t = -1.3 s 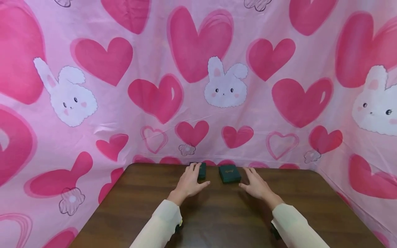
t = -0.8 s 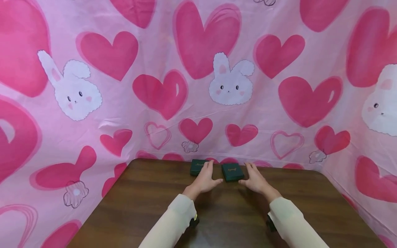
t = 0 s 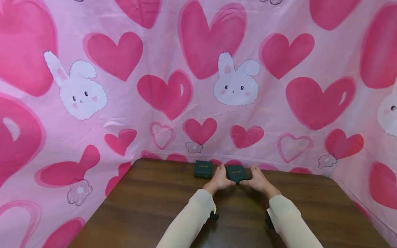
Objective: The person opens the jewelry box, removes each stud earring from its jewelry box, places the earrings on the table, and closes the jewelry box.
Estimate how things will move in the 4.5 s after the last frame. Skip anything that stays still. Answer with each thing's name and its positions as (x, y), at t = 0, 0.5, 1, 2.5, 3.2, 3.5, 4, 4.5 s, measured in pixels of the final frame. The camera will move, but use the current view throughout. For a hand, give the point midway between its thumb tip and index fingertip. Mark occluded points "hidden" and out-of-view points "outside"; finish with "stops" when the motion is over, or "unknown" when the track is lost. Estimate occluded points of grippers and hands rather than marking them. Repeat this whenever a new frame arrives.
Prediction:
dark green jewelry box lid: (237, 172) (237, 172) (236, 173) (236, 177) (233, 184) (232, 186) (230, 190) (230, 194)
dark green jewelry box base: (238, 178) (237, 178) (236, 179) (236, 184) (233, 191) (232, 193) (231, 197) (230, 200)
left hand: (230, 174) (229, 175) (232, 179) (231, 184) (226, 189) (225, 191) (223, 194) (223, 197)
right hand: (245, 177) (241, 177) (240, 178) (243, 183) (241, 189) (240, 192) (240, 198) (239, 199)

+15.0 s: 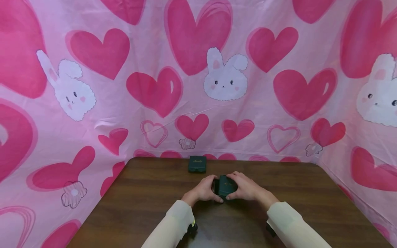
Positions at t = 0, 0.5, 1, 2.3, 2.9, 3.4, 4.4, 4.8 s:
dark green jewelry box lid: (228, 185) (230, 184) (231, 185) (234, 186) (235, 186) stops
right hand: (227, 189) (228, 189) (230, 189) (234, 190) (235, 190) stops

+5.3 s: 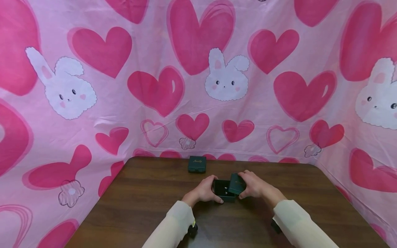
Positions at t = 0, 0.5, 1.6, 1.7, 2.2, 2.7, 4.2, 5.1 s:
dark green jewelry box lid: (238, 184) (239, 183) (240, 185) (240, 185) (241, 185) (242, 185) (249, 184) (256, 184)
right hand: (239, 189) (240, 188) (241, 190) (241, 190) (242, 190) (243, 190) (250, 189) (258, 189)

